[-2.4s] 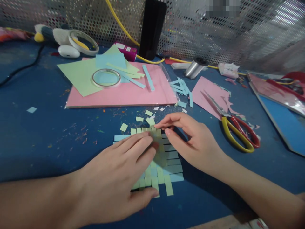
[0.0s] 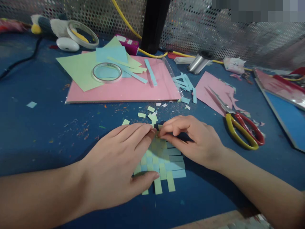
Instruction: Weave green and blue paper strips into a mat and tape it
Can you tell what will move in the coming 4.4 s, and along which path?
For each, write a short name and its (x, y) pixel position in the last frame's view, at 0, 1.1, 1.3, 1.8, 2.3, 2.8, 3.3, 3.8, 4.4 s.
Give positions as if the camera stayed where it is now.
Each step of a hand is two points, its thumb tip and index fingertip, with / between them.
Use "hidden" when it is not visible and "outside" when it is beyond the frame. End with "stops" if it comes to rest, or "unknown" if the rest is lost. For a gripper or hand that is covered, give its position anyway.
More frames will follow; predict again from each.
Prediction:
left hand: (156, 169)/(155, 138) (157, 171)/(152, 141) (157, 169)/(153, 140) (155, 169)/(154, 145) (153, 170)/(155, 152) (151, 168)/(153, 146) (149, 170)/(157, 142) (151, 171)/(158, 148) (152, 175)/(157, 151)
right hand: (166, 134)/(172, 137) (172, 133)/(167, 133) (171, 134)/(166, 134) (175, 137)/(168, 139) (173, 134)/(169, 136) (187, 131)/(181, 136) (180, 134)/(175, 137) (182, 145)/(165, 148) (180, 148)/(158, 147)

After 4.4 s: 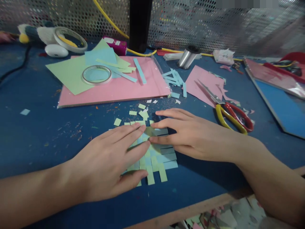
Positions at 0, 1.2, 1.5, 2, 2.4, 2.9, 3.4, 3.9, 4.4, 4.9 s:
green and blue woven paper mat: (146, 150) (142, 149) stops
left hand: (144, 167)/(149, 145) (123, 121)/(123, 121) (127, 140)/(121, 127) (127, 148)/(122, 137) (126, 149)/(122, 138) (124, 144)/(122, 140) (124, 148)/(134, 128) (122, 147)/(129, 136) (123, 137)/(127, 128) (123, 132)/(127, 129)
right hand: (171, 141)/(150, 142) (173, 132)/(156, 139) (157, 130)/(150, 132) (137, 140)/(138, 135) (137, 140)/(137, 137) (139, 135)/(137, 131) (145, 127)/(136, 118) (144, 128)/(140, 125) (141, 126)/(139, 126) (140, 128)/(138, 125)

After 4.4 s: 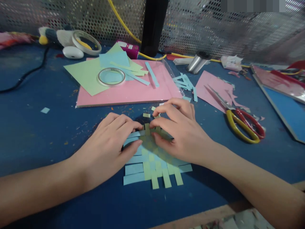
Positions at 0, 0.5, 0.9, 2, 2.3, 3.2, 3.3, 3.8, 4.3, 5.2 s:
left hand: (139, 139)/(142, 131) (139, 134)/(142, 131) (138, 136)/(142, 132) (135, 134)/(148, 133) (133, 135)/(146, 135) (137, 136)/(144, 129) (138, 138)/(144, 130) (138, 143)/(142, 134) (137, 149)/(148, 146) (133, 146)/(144, 148)
right hand: (156, 129)/(154, 129) (155, 131)/(152, 128) (156, 131)/(149, 122) (157, 131)/(150, 123) (158, 130)/(150, 128) (158, 132)/(152, 135) (158, 132)/(153, 135) (158, 133)/(152, 135) (158, 133)/(151, 133) (163, 138)/(152, 137)

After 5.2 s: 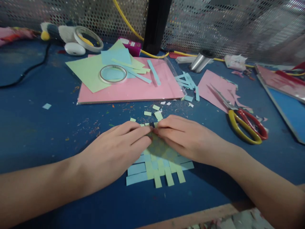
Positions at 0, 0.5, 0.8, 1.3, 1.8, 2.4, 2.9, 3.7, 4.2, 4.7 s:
green and blue woven paper mat: (158, 152) (158, 152) (158, 152) (159, 153) (159, 153) (159, 154) (161, 156) (161, 158) (163, 160) (163, 160)
thin tape roll: (113, 74) (113, 74) (113, 74) (113, 74) (113, 74) (113, 74) (113, 74) (114, 74) (149, 82) (155, 99)
left hand: (134, 144)/(145, 147) (129, 144)/(144, 147) (130, 144)/(146, 145) (142, 149)/(148, 143) (138, 131)/(139, 124) (144, 150)/(148, 140) (149, 168)/(151, 154) (114, 92)/(121, 81) (152, 95)/(150, 94) (168, 124)/(172, 121)
right hand: (165, 136)/(153, 135) (170, 132)/(154, 133) (167, 136)/(155, 137) (162, 140)/(158, 139) (170, 136)/(155, 138) (170, 134)/(157, 133) (169, 136)/(154, 135) (171, 132)/(154, 128) (197, 101)/(179, 79) (185, 117)/(190, 116)

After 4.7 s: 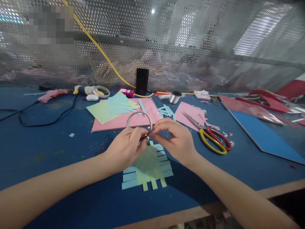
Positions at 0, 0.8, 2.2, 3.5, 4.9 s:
thin tape roll: (140, 125) (139, 130) (111, 109) stops
left hand: (144, 138)/(147, 137) (142, 138)/(143, 144) (144, 174)/(144, 164) stops
right hand: (152, 134)/(152, 133) (150, 136)/(144, 136) (144, 141)/(145, 144) (142, 138)/(142, 143) (142, 140)/(143, 147)

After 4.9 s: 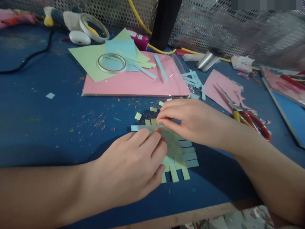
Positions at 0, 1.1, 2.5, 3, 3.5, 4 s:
left hand: (164, 163)/(162, 148) (164, 162)/(162, 148) (164, 162)/(163, 146) (164, 160)/(162, 145) (161, 159)/(162, 144) (159, 158)/(160, 145)
right hand: (161, 118)/(161, 127) (161, 123)/(162, 128) (176, 120)/(158, 112) (171, 125)/(158, 110) (167, 124)/(159, 109) (168, 124)/(158, 119)

